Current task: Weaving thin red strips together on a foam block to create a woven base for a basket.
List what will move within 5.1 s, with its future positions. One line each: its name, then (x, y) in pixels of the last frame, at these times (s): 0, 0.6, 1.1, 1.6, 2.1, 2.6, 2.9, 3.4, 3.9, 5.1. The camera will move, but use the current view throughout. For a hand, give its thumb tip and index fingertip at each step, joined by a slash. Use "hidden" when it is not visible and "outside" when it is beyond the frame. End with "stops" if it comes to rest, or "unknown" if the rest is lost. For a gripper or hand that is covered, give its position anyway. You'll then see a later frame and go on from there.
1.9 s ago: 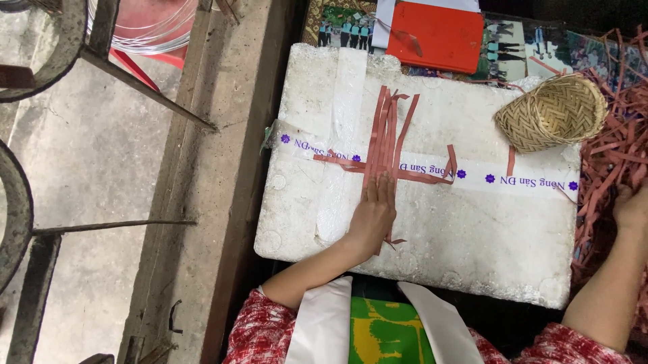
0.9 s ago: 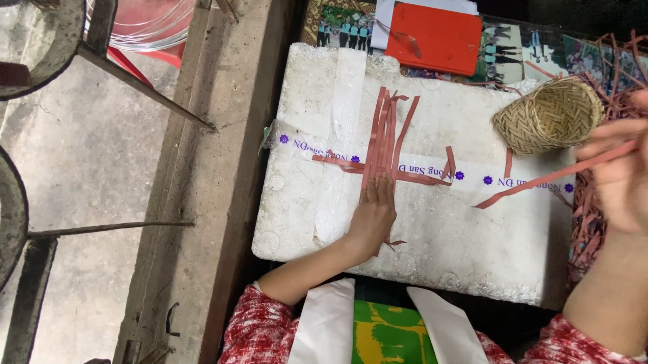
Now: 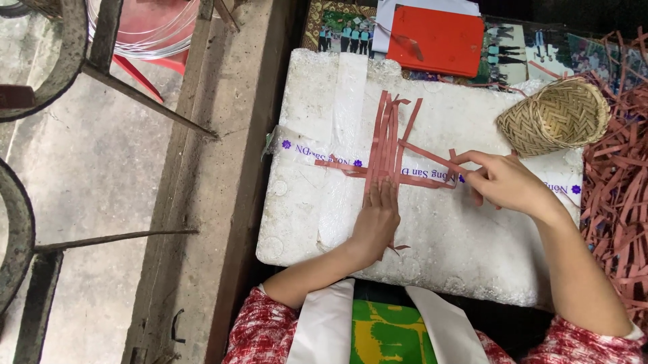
thin red strip: (466, 172) (467, 163) (465, 153) (451, 162) (430, 161) (418, 140) (428, 142) (433, 151) (403, 159) (391, 168)
left hand: (379, 207)/(392, 184) (378, 206)/(393, 184) (385, 209)/(392, 186) (384, 216)/(391, 187) (381, 222)/(390, 186) (381, 224)/(390, 186) (377, 231)/(390, 186) (375, 234)/(390, 186) (380, 219)/(392, 185) (383, 212)/(391, 185)
right hand: (467, 173)/(449, 168) (452, 157)/(452, 174) (433, 153)/(429, 159) (409, 153)/(402, 149) (401, 127)/(395, 119) (397, 131)/(388, 121) (392, 147)/(383, 135) (415, 156)/(402, 148) (418, 164)/(414, 163) (404, 173)/(397, 162)

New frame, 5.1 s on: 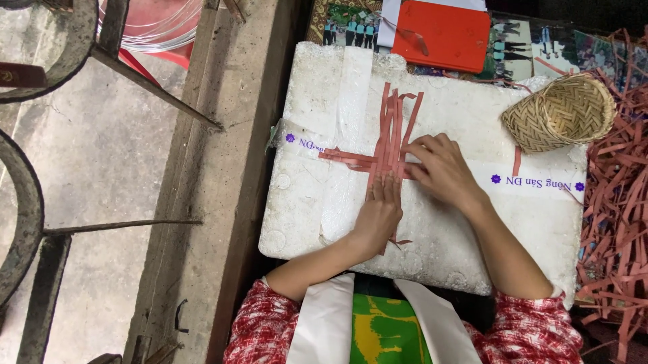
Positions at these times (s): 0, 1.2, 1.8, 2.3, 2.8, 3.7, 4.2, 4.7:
right hand: (408, 168)/(402, 156) (578, 171)/(568, 163) (610, 126)/(619, 115) unknown

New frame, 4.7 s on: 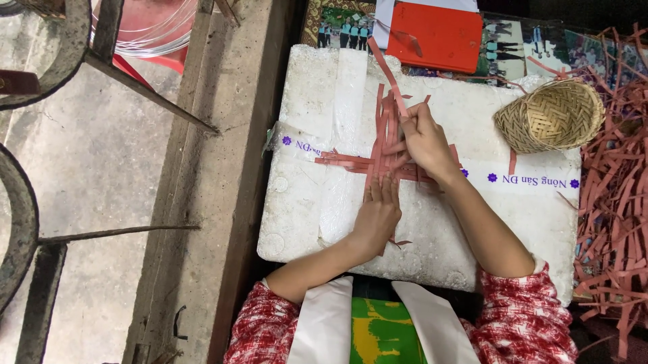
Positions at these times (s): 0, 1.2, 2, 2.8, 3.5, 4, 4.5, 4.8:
thin red strip: (406, 115) (404, 106) (412, 130) (418, 146) (407, 158) (403, 160) stops
right hand: (400, 121)/(396, 122) (404, 108)/(396, 109) (402, 129)/(392, 127) (410, 148)/(411, 145) (399, 161)/(402, 158) (400, 161)/(403, 156) (401, 202)/(393, 194) (545, 187)/(556, 170)

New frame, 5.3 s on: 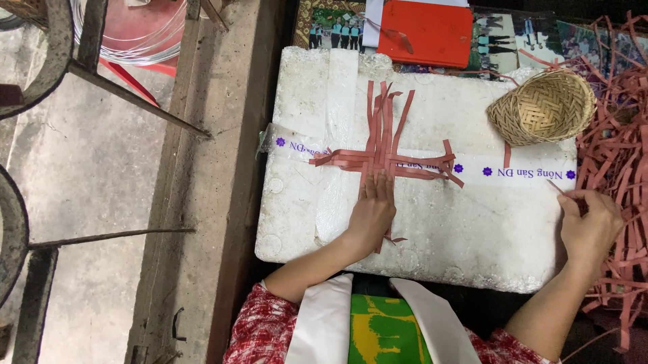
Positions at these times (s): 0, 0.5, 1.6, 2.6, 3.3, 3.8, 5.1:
thin red strip: (580, 201) hidden (474, 218) (463, 155) (411, 105) (391, 116) (384, 130)
right hand: (561, 198)/(570, 198) (643, 214)/(624, 205) (464, 178)/(470, 162) (455, 162)/(447, 161) (413, 109)/(402, 113) (380, 112)/(374, 120) (371, 131)/(372, 108)

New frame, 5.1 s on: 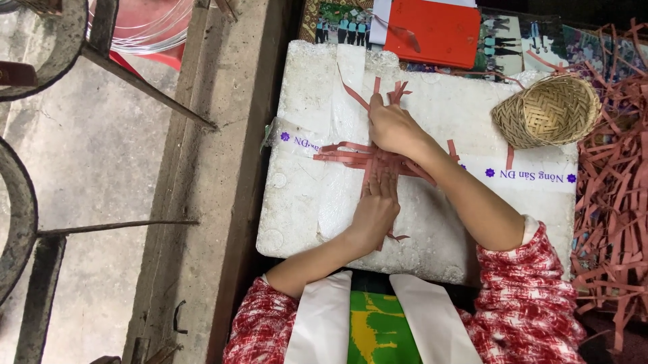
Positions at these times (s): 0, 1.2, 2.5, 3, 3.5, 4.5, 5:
thin red strip: (390, 128) (397, 128) (396, 141) (393, 149) stops
right hand: (377, 129)/(378, 106) (393, 135)/(392, 125) (399, 150)/(392, 141) (395, 158)/(386, 154) (399, 160)/(385, 155) (409, 166)/(400, 153) (421, 169)/(413, 161)

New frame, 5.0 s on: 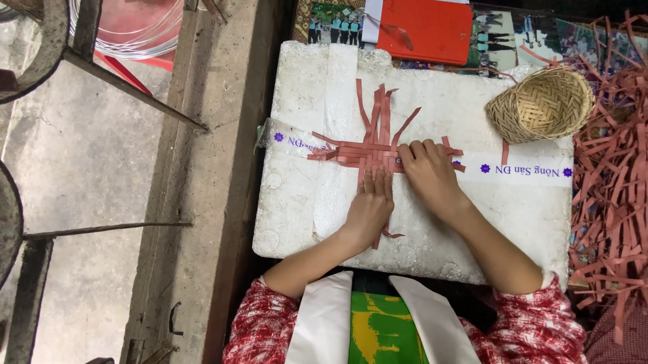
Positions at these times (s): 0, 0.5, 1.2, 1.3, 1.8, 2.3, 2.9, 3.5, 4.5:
right hand: (414, 164)/(407, 157) (406, 162)/(408, 152) (409, 158)/(404, 149) (410, 157)/(403, 149) (402, 166)/(397, 160) (392, 163)/(393, 159) (355, 154)/(355, 148) (355, 162)/(359, 156) (382, 144)/(382, 136)

